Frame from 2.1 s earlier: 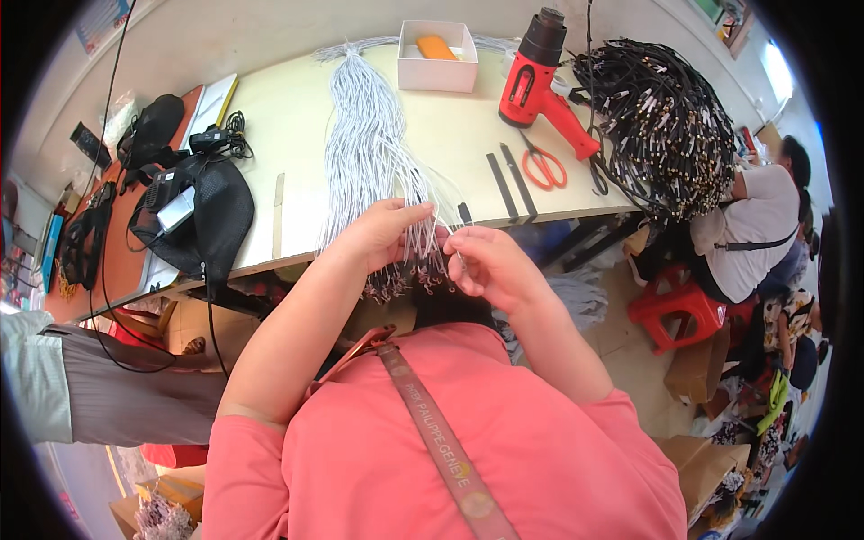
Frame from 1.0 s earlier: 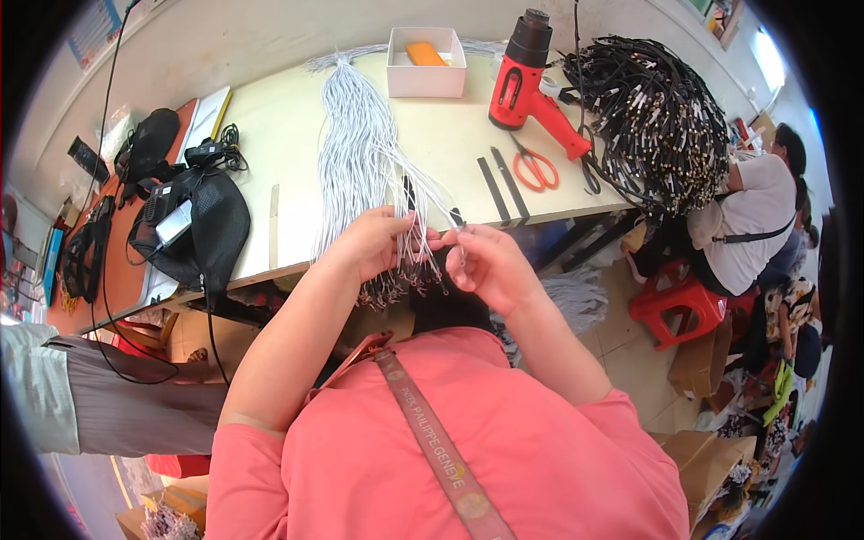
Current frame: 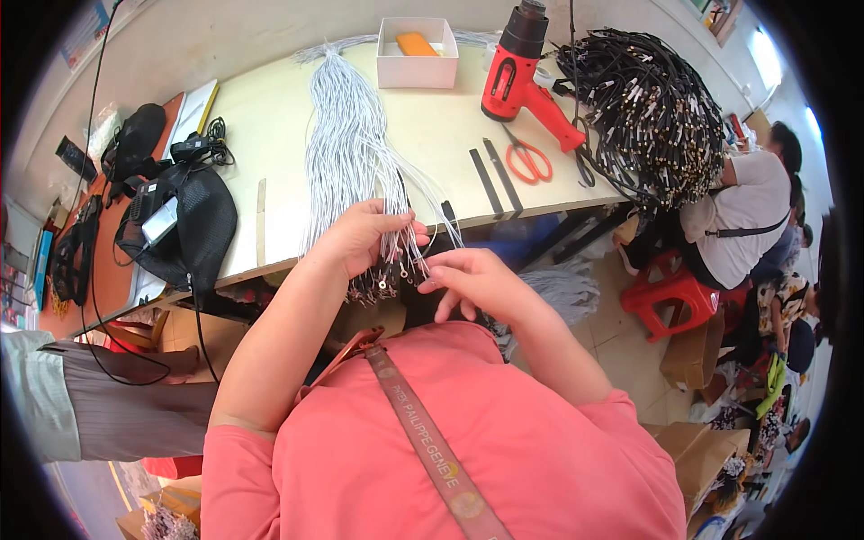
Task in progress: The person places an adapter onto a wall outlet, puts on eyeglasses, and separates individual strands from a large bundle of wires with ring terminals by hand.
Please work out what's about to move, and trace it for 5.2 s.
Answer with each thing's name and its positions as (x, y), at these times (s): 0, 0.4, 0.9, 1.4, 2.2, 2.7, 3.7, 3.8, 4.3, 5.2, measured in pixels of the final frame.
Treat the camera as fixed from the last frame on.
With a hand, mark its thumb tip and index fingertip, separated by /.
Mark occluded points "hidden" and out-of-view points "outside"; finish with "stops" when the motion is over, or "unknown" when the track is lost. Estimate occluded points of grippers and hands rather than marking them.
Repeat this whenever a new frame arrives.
right hand: (437, 269)/(425, 271) (448, 207)/(446, 213) (393, 154)/(395, 155) (395, 143)/(390, 143) (380, 137)/(377, 138) (378, 140)/(370, 139) (416, 251)/(422, 253) (416, 252)/(423, 254) (411, 267)/(418, 273) (450, 263)/(446, 266)

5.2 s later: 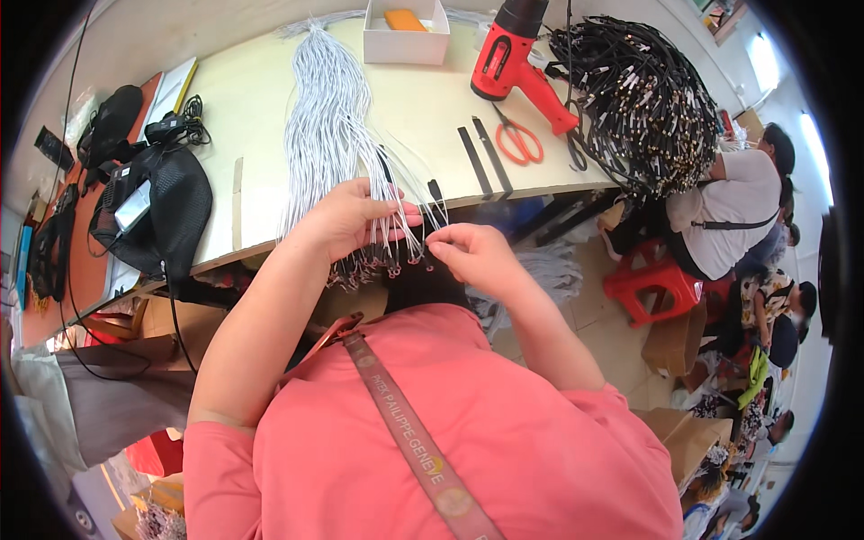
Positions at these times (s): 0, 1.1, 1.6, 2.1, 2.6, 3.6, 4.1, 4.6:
left hand: (400, 201)/(402, 193) (402, 195)/(400, 194) (402, 199)/(396, 196) (402, 197)/(396, 192) (398, 196)/(396, 193) (386, 198)/(392, 194) (398, 218)/(396, 205) (407, 236)/(379, 201)
right hand: (436, 245)/(433, 248) (428, 240)/(433, 250) (410, 246)/(416, 254) (422, 256)/(425, 261) (420, 253)/(421, 259) (473, 200)/(476, 200) (369, 123)/(365, 119) (378, 123)/(374, 114)

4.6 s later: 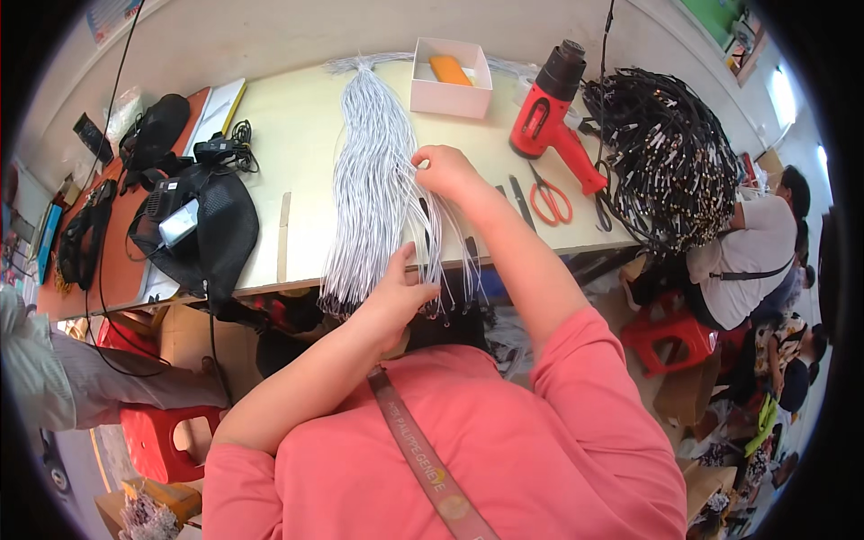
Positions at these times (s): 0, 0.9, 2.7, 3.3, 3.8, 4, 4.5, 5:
left hand: (445, 288)/(419, 251) (378, 187)/(407, 168) (380, 184)/(385, 182) (377, 182)/(384, 182) (378, 184)/(384, 182) (376, 183)/(386, 182) (388, 224)/(404, 221) (390, 233)/(396, 235)
right hand: (422, 173)/(419, 163) (426, 180)/(422, 178) (426, 195)/(415, 197) (432, 204)/(422, 211) (432, 217)/(406, 209) (431, 218)/(405, 209) (445, 232)/(428, 226) (445, 254)/(438, 253)

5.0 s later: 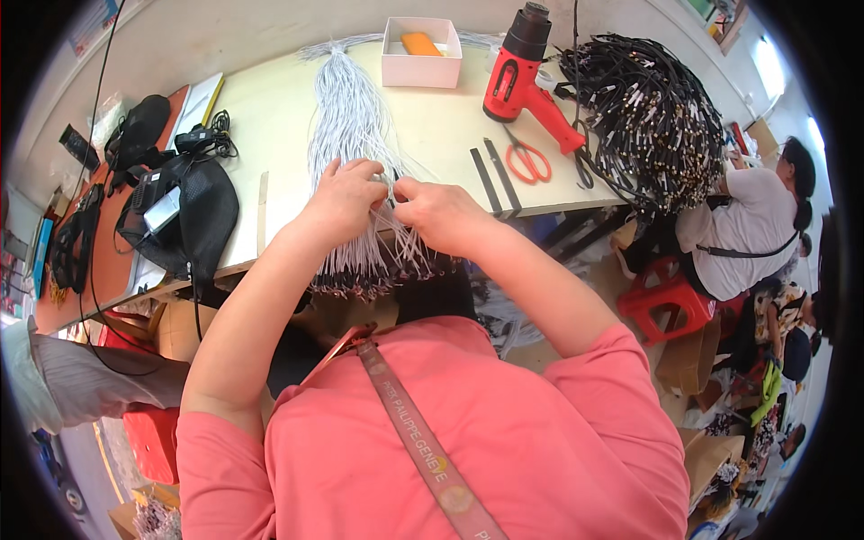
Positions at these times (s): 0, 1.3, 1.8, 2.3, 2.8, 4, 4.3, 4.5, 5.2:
left hand: (364, 201)/(370, 203) (361, 210)/(371, 207) (356, 206)/(375, 198) (363, 210)/(380, 199) (363, 222)/(375, 219) (383, 223)/(398, 217) (417, 243)/(416, 238) (429, 236)/(433, 243) (422, 226)/(430, 239)
right hand: (420, 217)/(412, 216) (429, 243)/(424, 244) (386, 189)/(397, 191) (411, 266)/(418, 270) (383, 243)/(402, 247) (473, 230)/(473, 235) (443, 237)/(437, 247) (442, 245)/(432, 256) (431, 248)/(422, 263)

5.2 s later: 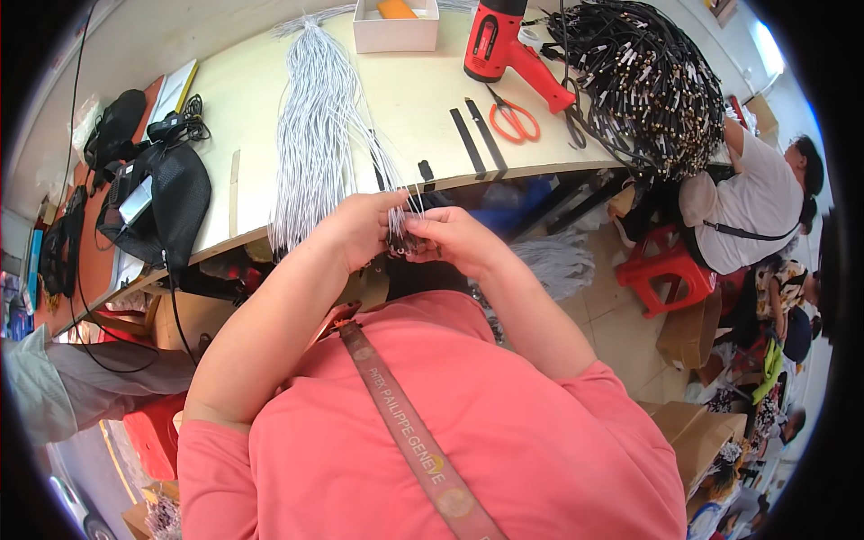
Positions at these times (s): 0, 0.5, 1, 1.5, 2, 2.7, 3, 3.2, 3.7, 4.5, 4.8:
right hand: (411, 215)/(403, 232) (413, 226)/(404, 241) (412, 225)/(409, 235) (412, 226)/(407, 236) (412, 227)/(408, 230) (416, 235)/(406, 241) (423, 227)/(414, 241) (421, 229)/(417, 243) (418, 233)/(414, 244) (410, 225)/(412, 235) (409, 225)/(410, 234)

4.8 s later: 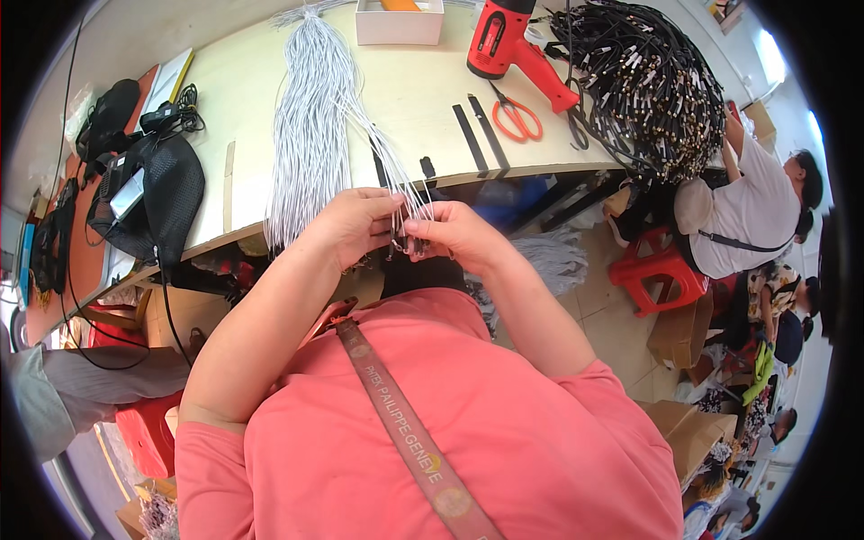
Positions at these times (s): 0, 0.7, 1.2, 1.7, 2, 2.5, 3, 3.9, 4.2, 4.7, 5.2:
left hand: (400, 195)/(408, 201) (400, 193)/(409, 201) (401, 194)/(407, 200) (400, 195)/(407, 203) (401, 192)/(408, 196) (402, 193)/(410, 200) (404, 189)/(402, 200) (403, 183)/(399, 193) stops
right hand: (408, 223)/(409, 232) (406, 225)/(407, 229) (407, 230)/(406, 234) (407, 231)/(406, 235) (402, 225)/(405, 230) (407, 229)/(407, 232) (404, 227)/(403, 230) (392, 211)/(392, 223) (394, 207)/(390, 217) (394, 212)/(391, 223) (394, 215)/(390, 224)

